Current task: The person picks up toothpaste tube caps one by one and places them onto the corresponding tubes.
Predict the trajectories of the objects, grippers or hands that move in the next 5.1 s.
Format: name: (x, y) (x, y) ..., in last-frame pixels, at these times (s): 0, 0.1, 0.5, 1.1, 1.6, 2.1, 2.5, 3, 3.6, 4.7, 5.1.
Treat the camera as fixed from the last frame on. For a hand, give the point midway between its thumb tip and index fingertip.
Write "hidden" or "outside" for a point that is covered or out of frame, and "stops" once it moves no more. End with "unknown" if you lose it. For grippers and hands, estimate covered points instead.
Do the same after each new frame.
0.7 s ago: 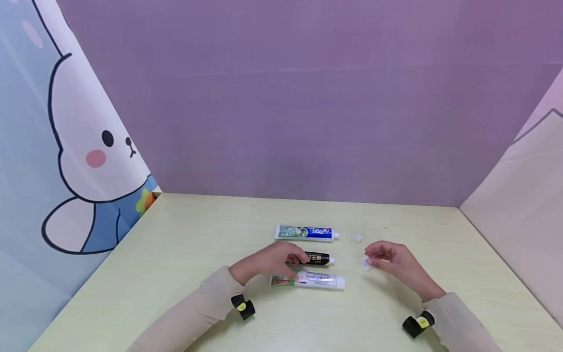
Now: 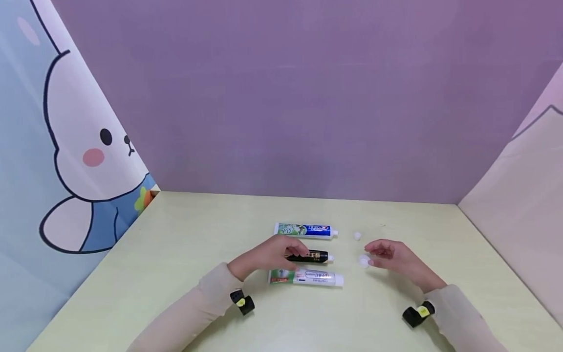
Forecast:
left hand: (302, 264) (302, 262) (302, 256) (300, 252) (300, 251) (297, 254) (293, 257) (292, 259) (291, 259) (291, 254) (295, 252)

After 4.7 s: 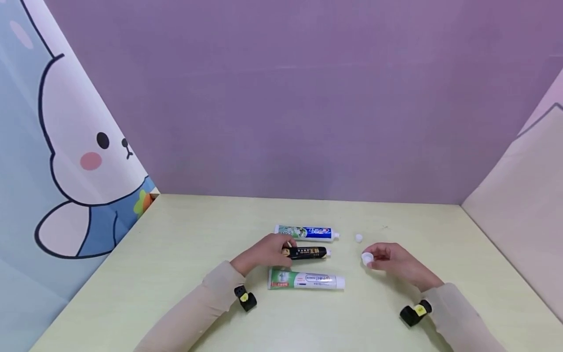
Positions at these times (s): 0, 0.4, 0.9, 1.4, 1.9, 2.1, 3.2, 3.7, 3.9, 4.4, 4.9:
black toothpaste tube: (302, 252) (305, 251) (308, 250) (311, 245) (313, 243) (315, 244) (317, 241) (316, 238) stops
large white cap: (368, 258) (367, 257) (365, 256) (362, 249) (356, 245) (356, 244) (352, 242) (351, 238) stops
left hand: (292, 257) (295, 255) (298, 253) (302, 249) (305, 247) (307, 247) (310, 245) (309, 241) stops
right hand: (364, 261) (363, 260) (362, 258) (360, 252) (354, 248) (353, 247) (348, 245) (346, 242) stops

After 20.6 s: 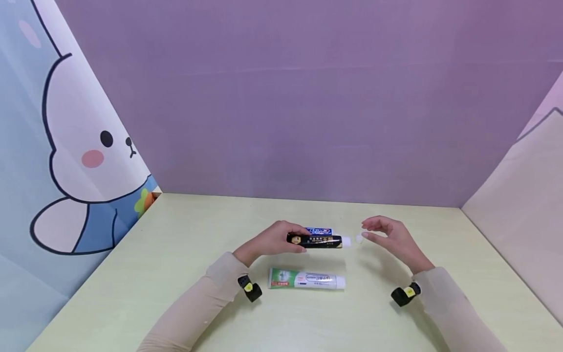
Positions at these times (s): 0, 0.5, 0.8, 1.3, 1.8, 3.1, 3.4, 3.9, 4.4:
black toothpaste tube: (313, 241) (309, 251) (309, 253) (309, 255) (311, 248) (311, 252) stops
large white cap: (347, 242) (342, 253) (341, 255) (339, 257) (339, 249) (340, 254) stops
left hand: (307, 244) (302, 253) (300, 256) (299, 257) (302, 251) (301, 256) (300, 257) (301, 244) (304, 233)
right hand: (361, 230) (358, 237) (357, 238) (359, 242) (358, 235) stops

